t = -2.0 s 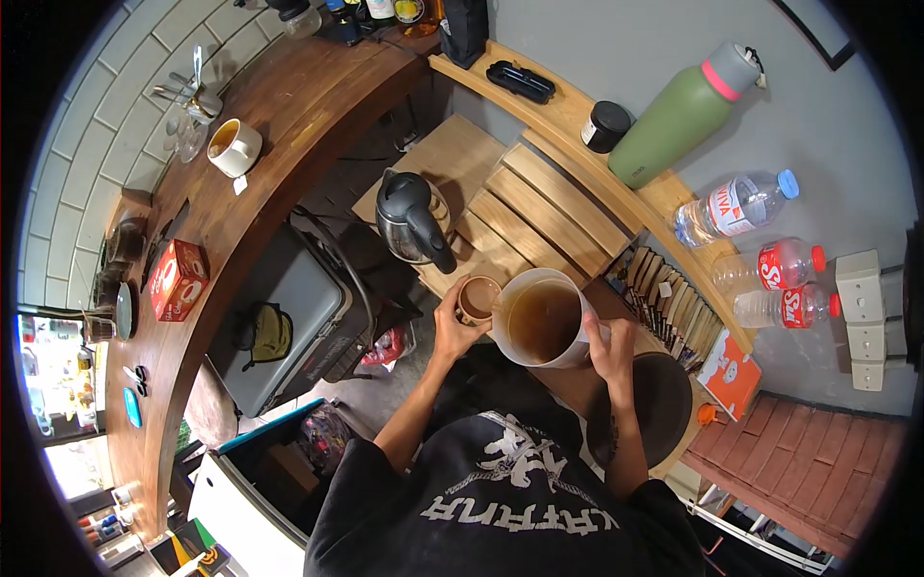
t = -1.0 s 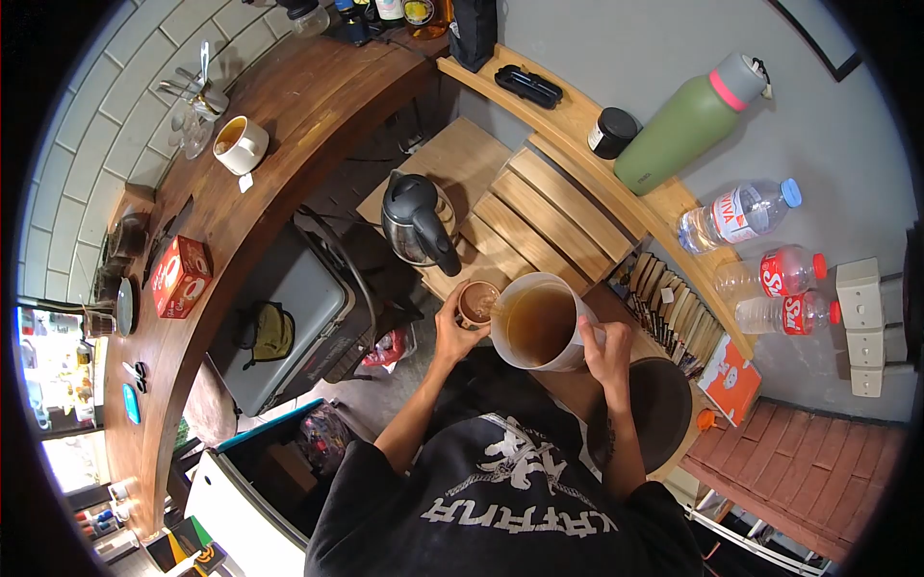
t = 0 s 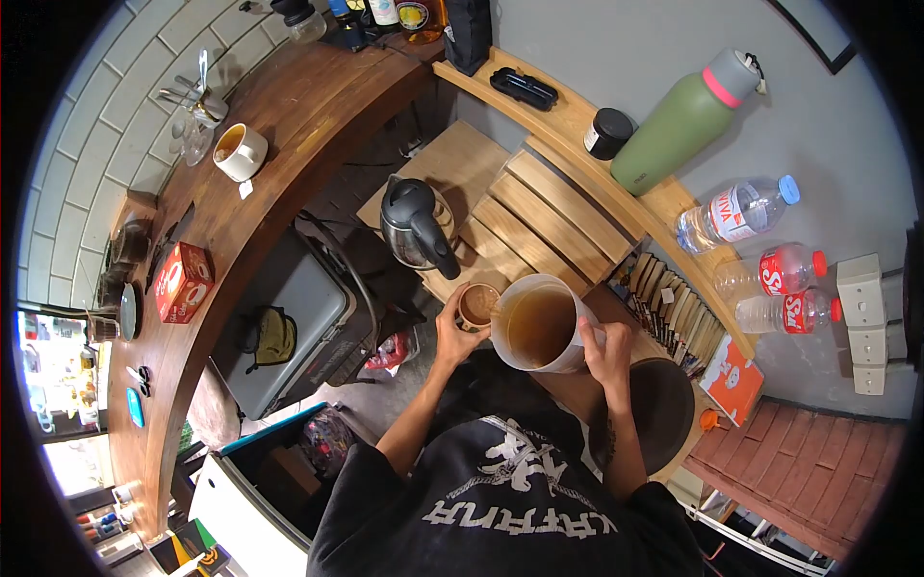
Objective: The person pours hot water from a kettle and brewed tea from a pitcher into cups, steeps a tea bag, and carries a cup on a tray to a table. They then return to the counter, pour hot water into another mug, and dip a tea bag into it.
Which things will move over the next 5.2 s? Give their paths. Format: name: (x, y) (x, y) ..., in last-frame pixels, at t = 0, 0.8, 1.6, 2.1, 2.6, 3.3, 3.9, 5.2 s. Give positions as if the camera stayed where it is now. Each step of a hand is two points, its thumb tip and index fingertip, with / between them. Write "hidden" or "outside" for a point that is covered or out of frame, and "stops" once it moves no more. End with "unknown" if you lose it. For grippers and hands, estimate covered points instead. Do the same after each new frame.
translucent plastic pitcher: (541, 323) (575, 330) (620, 360) (612, 363) (612, 363) hidden hidden hidden
brown ceramic cup: (485, 308) (499, 309) (528, 333) (458, 362) (285, 354) (223, 289) (208, 231) (211, 218)
tea bag with string and tag: hidden hidden hidden hidden hidden hidden (184, 148) (169, 218)
right hand: (578, 320)/(592, 342) (627, 329)/(624, 350) (667, 362)/(656, 385) (668, 333)/(665, 338) (290, 255)/(287, 249) (220, 183)/(217, 181) (166, 105)/(167, 105) (160, 185)/(160, 182)

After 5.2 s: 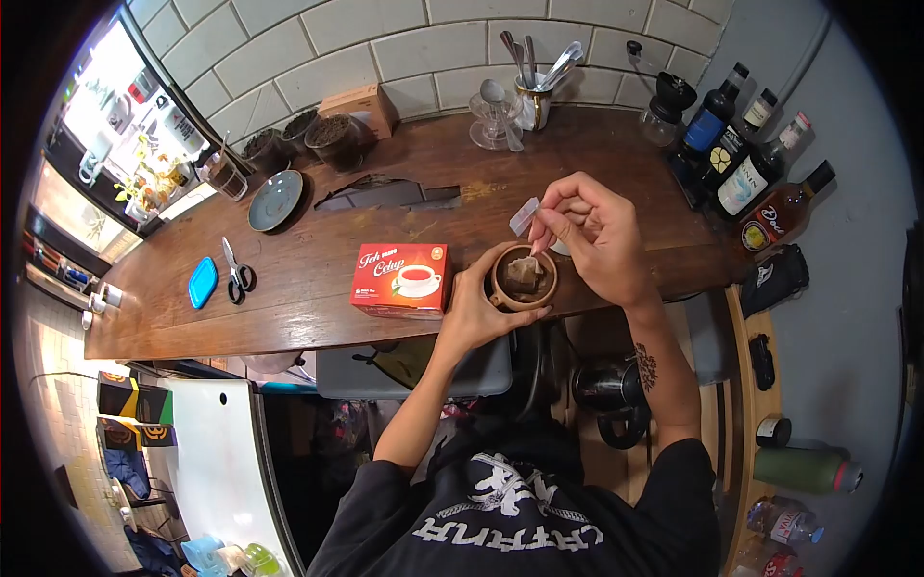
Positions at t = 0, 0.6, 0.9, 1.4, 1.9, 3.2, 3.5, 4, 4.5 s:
brown ceramic cup: (523, 278) (524, 279) (525, 280) (524, 280) (524, 280) (530, 286) (529, 296) (527, 293) (521, 299)
tea bag with string and tag: (524, 273) (522, 277) (524, 275) (525, 277) (526, 277) (545, 266) (545, 273) (577, 223) (595, 185)
left hand: (546, 311)/(520, 246) (544, 311)/(519, 248) (543, 313)/(519, 250) (545, 313)/(518, 247) (546, 314)/(519, 247) (551, 321)/(525, 251) (550, 331)/(523, 262) (548, 329)/(522, 260) (542, 333)/(515, 266)
right hand: (539, 216)/(541, 213) (535, 220)/(536, 217) (535, 226)/(538, 223) (535, 234)/(540, 228) (538, 235)/(540, 229) (579, 192)/(578, 188) (581, 195)/(579, 189) (629, 127)/(626, 123) (615, 128)/(614, 127)

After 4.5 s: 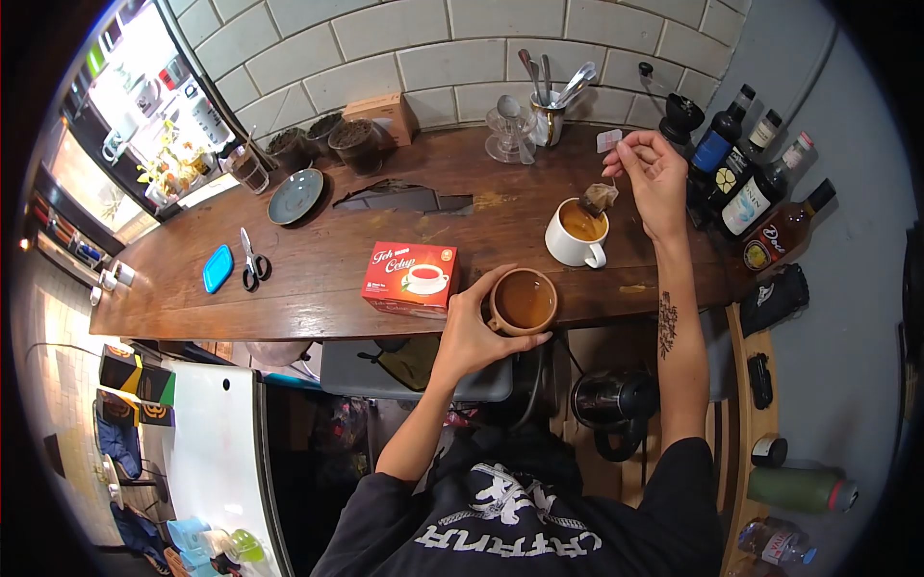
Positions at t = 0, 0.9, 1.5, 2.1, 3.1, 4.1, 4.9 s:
brown ceramic cup: (523, 301) (488, 348) (333, 512) outside outside outside outside
tea bag with string and tag: (598, 198) (582, 222) hidden hidden hidden hidden hidden
left hand: (541, 335)/(519, 270) (514, 382)/(477, 313) (358, 534)/(311, 489) outside outside outside outside
right hand: (618, 144)/(618, 144) (611, 157)/(611, 158) (356, 458)/(354, 448) outside outside outside outside

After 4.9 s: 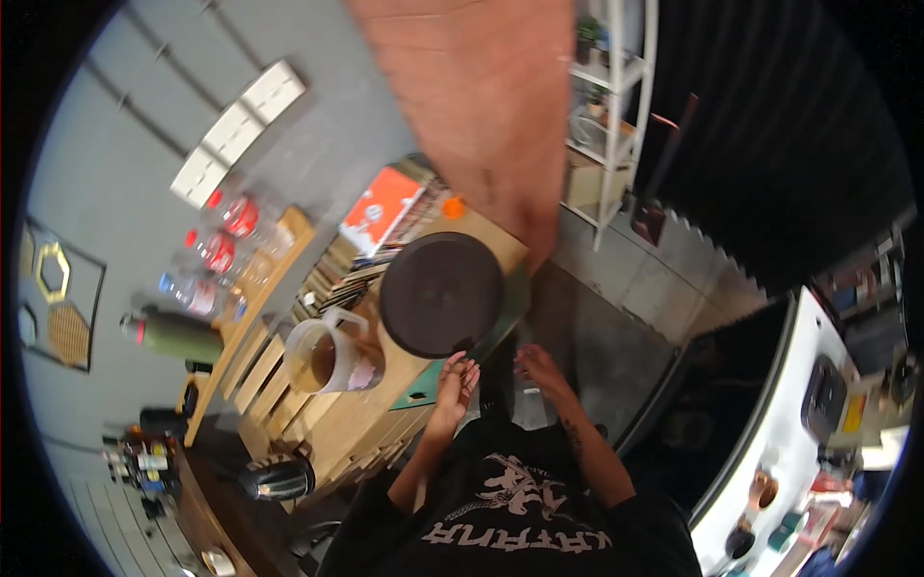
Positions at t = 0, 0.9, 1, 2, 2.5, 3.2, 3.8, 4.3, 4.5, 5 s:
brown ceramic cup: (764, 490) (764, 490) (764, 490) (764, 490) (763, 495) (795, 430) (792, 280) (802, 240) (820, 233) (846, 252)
round dark serving tray: (442, 294) (559, 336) (605, 353) (734, 388) (751, 390) (767, 384) (773, 289) (805, 235) (832, 222) (856, 242)
left hand: (462, 362)/(461, 352) (478, 337)/(506, 332) (517, 337)/(541, 336) (695, 327)/(704, 341) (730, 324)/(732, 340) (745, 317)/(746, 334) (727, 238)/(733, 248) (768, 192)/(775, 201) (785, 188)/(790, 200) (833, 209)/(834, 221)
right hand: (518, 353)/(517, 350) (605, 383)/(601, 376) (639, 409)/(636, 401) (764, 472)/(761, 469) (764, 484)/(759, 475) (790, 425)/(777, 418) (788, 283)/(777, 282) (839, 266)/(839, 269) (848, 279)/(847, 284) (857, 290)/(853, 293)

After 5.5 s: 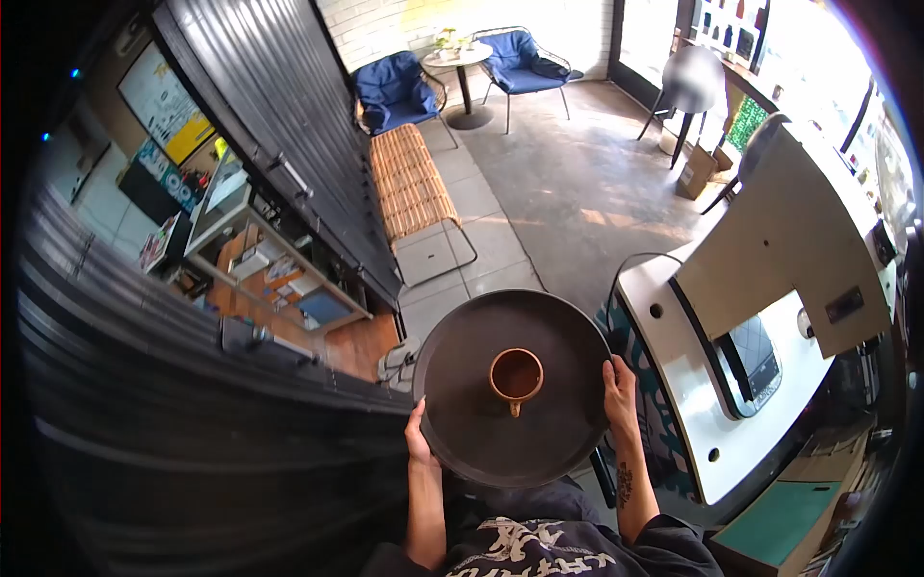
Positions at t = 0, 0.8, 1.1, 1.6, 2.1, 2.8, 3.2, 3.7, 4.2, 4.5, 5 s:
brown ceramic cup: (515, 375) (516, 179) (538, 141) (586, 105) (646, 86) (704, 84) (723, 81) (739, 79) (743, 80) (744, 84) (748, 86)
round dark serving tray: (514, 388) (516, 184) (535, 145) (582, 107) (643, 88) (700, 85) (720, 82) (736, 79) (740, 80) stops
left hand: (419, 401)/(439, 388) (435, 187)/(449, 190) (465, 141)/(473, 143) (526, 96)/(532, 98) (596, 74)/(600, 76) (669, 68)/(676, 72) (692, 67)/(696, 70) (710, 65)/(713, 68) (717, 65)/(720, 69) (718, 66)/(722, 69) (723, 69)/(727, 73)
right hand: (605, 361)/(598, 361) (585, 185)/(581, 191) (596, 154)/(593, 157) (631, 120)/(629, 123) (683, 101)/(681, 103) (730, 101)/(728, 103) (748, 97)/(747, 98) (763, 94)/(762, 97) (764, 95)/(765, 99) (768, 91)/(771, 95) (775, 90)/(788, 94)

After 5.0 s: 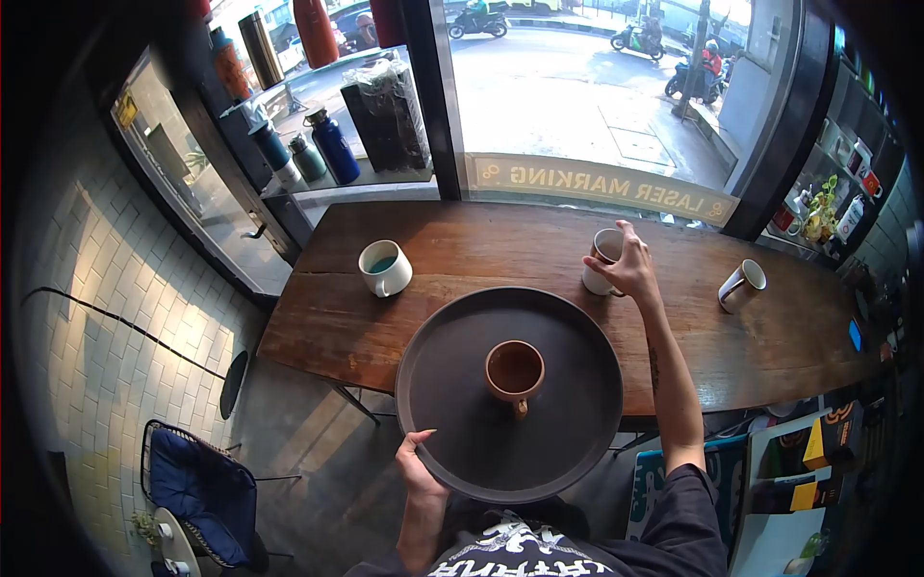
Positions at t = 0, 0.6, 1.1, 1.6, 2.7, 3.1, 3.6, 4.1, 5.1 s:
brown ceramic cup: (514, 371) (513, 369) (514, 368) (516, 369) (590, 254) (586, 262) (588, 270) stops
round dark serving tray: (508, 394) (515, 391) (517, 391) (518, 391) (515, 390) (516, 391) (517, 390) (516, 390) (526, 415)
tall white mug with brown trim: (605, 261) (673, 303) (679, 328) (685, 325) (685, 325) (685, 325) (685, 325) (685, 325) (657, 350)
left hand: (418, 431)/(437, 420) (423, 435)/(438, 424) (425, 435)/(441, 424) (425, 436)/(441, 429) (426, 436)/(441, 426) (427, 435)/(442, 427) (427, 434)/(441, 425) (423, 429)/(442, 422) (433, 467)/(454, 445)
right hand: (586, 259)/(625, 219) (655, 316)/(675, 276) (668, 335)/(688, 301) (552, 391)/(563, 307) (577, 273)/(593, 239) (576, 279)/(592, 243) (580, 283)/(602, 233) (714, 347)/(712, 341) (654, 374)/(659, 384)

